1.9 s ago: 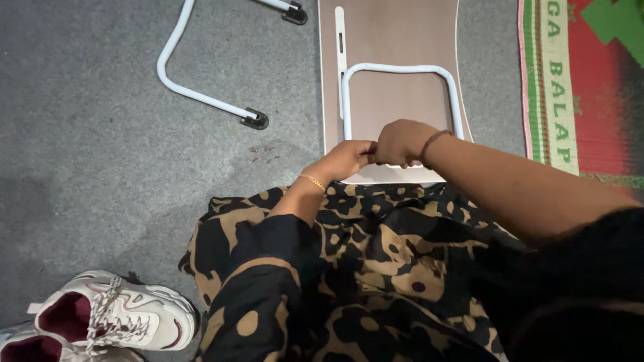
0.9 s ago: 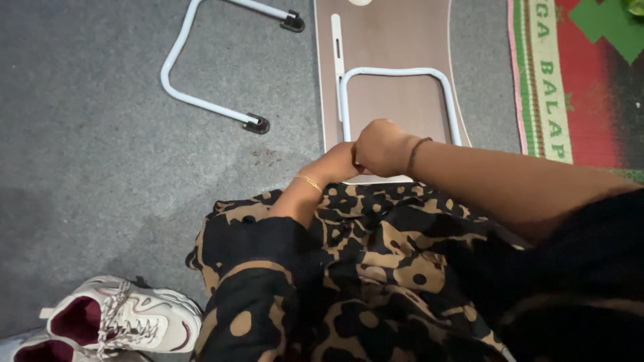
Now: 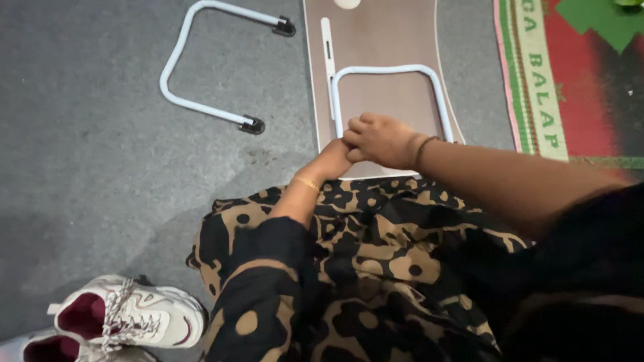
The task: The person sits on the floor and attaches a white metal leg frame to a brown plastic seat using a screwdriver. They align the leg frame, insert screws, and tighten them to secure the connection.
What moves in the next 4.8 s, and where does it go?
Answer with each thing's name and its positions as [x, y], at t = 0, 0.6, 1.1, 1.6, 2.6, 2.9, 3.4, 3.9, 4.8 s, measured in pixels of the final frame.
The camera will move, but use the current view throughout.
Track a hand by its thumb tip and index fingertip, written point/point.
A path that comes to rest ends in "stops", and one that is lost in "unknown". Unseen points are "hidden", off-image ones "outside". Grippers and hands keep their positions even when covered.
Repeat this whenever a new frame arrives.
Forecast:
black and green screwdriver: [364, 147] [366, 149] [362, 143] [352, 143] [362, 144] [364, 138] [355, 138] [363, 146] [380, 140]
left hand: [363, 156]/[362, 152] [369, 161]/[368, 144] [365, 152]/[370, 142] [363, 155]/[364, 138] [369, 156]/[360, 133] [366, 158]/[353, 141] [371, 161]/[365, 148] [370, 157]/[359, 138] [340, 155]/[338, 151]
right hand: [372, 156]/[362, 157] [384, 154]/[382, 151] [370, 159]/[363, 122] [364, 153]/[351, 148] [373, 146]/[359, 134] [356, 156]/[362, 121] [347, 151]/[363, 125] [358, 134]/[370, 123] [403, 142]/[381, 136]

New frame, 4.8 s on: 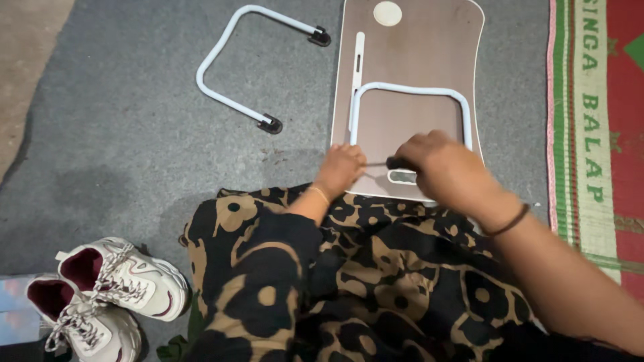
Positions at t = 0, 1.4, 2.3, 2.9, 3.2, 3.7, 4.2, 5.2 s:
black and green screwdriver: [396, 163] [373, 155] hidden hidden hidden hidden [373, 157] [381, 159]
left hand: [360, 170]/[358, 166] [296, 150]/[293, 151] [398, 180]/[398, 164] [396, 192]/[397, 183] [400, 174]/[397, 165] [393, 157]/[389, 148] [385, 165]/[382, 152] [380, 174]/[381, 160]
right hand: [420, 169]/[399, 159] [368, 163]/[381, 151] [382, 171]/[393, 157] [386, 174]/[386, 160] [385, 163]/[384, 151] [350, 134]/[376, 151] [346, 156]/[382, 160] [367, 135]/[387, 156]

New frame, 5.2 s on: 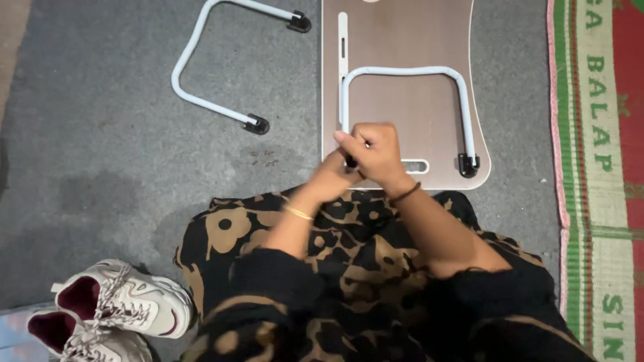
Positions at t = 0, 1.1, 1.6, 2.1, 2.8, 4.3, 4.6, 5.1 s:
black and green screwdriver: [352, 158] [342, 170] [331, 164] [349, 158] [350, 160] [339, 164] [352, 164] [348, 166]
left hand: [360, 167]/[360, 151] [343, 176]/[346, 160] [345, 172]/[331, 157] [351, 167]/[349, 154] [347, 168]/[349, 155] [355, 170]/[350, 154] [365, 168]/[349, 159] [354, 171]/[345, 157]
right hand: [335, 132]/[360, 153] [352, 171]/[338, 163] [340, 164]/[335, 155] [346, 167]/[379, 165] [353, 180]/[359, 144] [354, 172]/[339, 174] [341, 159]/[361, 143] [365, 184]/[343, 153]

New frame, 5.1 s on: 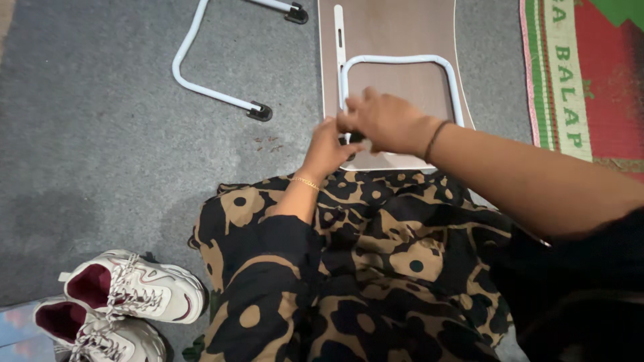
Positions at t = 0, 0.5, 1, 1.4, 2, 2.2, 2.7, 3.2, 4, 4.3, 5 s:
black and green screwdriver: [355, 136] [344, 136] [351, 134] [350, 134] [343, 140] [329, 136] [329, 133] [328, 139] [371, 115] [434, 128] [487, 159]
left hand: [359, 144]/[350, 131] [359, 145]/[355, 128] [361, 146]/[348, 121] [361, 143]/[345, 123] [338, 163]/[332, 145] [334, 162]/[328, 152] [335, 156]/[328, 148] [334, 155]/[328, 150] [335, 155]/[329, 154] [334, 154]/[330, 155] [267, 146]/[264, 142]
right hand: [373, 152]/[350, 124] [352, 146]/[341, 140] [361, 137]/[341, 127] [347, 129]/[352, 113] [350, 137]/[331, 131] [329, 151]/[311, 120] [342, 131]/[319, 120] [337, 143]/[315, 128] [402, 117]/[378, 108] [444, 134]/[457, 113] [519, 159]/[526, 154]

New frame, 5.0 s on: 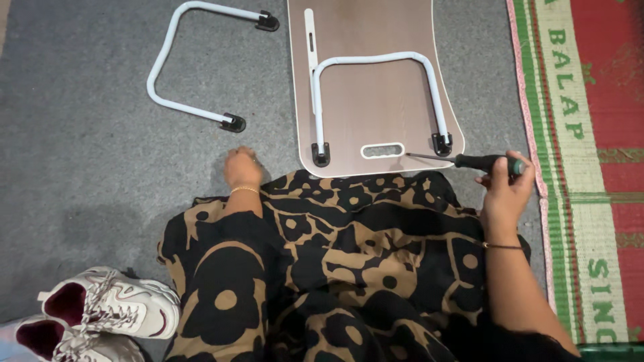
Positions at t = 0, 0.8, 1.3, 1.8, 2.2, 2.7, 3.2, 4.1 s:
black and green screwdriver: [469, 161] [471, 167] [484, 159] [495, 156] [511, 150] [515, 145] [514, 138] [510, 127]
left hand: [251, 157]/[249, 153] [329, 155]/[318, 145] [329, 162]/[316, 151] [330, 160]/[317, 149] [330, 159]/[318, 148] [337, 160]/[323, 129] [440, 151]/[446, 122] [490, 144]/[498, 137]
right hand: [501, 161]/[509, 154] [512, 165]/[513, 163] [521, 159]/[527, 156] [530, 158]/[539, 153] [542, 147]/[558, 142] [531, 135]/[548, 130] [520, 125]/[545, 120] [499, 131]/[523, 117]

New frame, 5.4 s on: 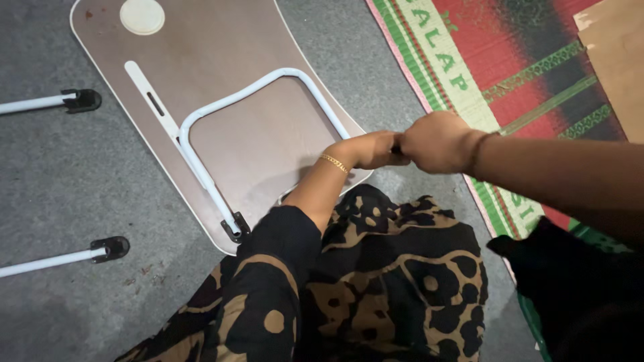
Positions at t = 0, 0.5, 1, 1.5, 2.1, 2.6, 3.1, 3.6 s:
black and green screwdriver: [399, 145] [410, 126] [410, 143] [408, 138] [404, 147] [412, 137] [419, 126] [414, 133]
left hand: [406, 162]/[410, 153] [390, 148]/[392, 137] [395, 156]/[390, 149] [380, 152]/[382, 145] [391, 153]/[384, 146] [406, 155]/[390, 138] [406, 146]/[387, 124] [409, 148]/[396, 116]
right hand: [417, 153]/[412, 150] [393, 122]/[394, 123] [393, 149]/[417, 158] [389, 123]/[394, 137] [386, 130]/[403, 149] [379, 127]/[392, 148] [407, 131]/[419, 116] [422, 141]/[411, 115]

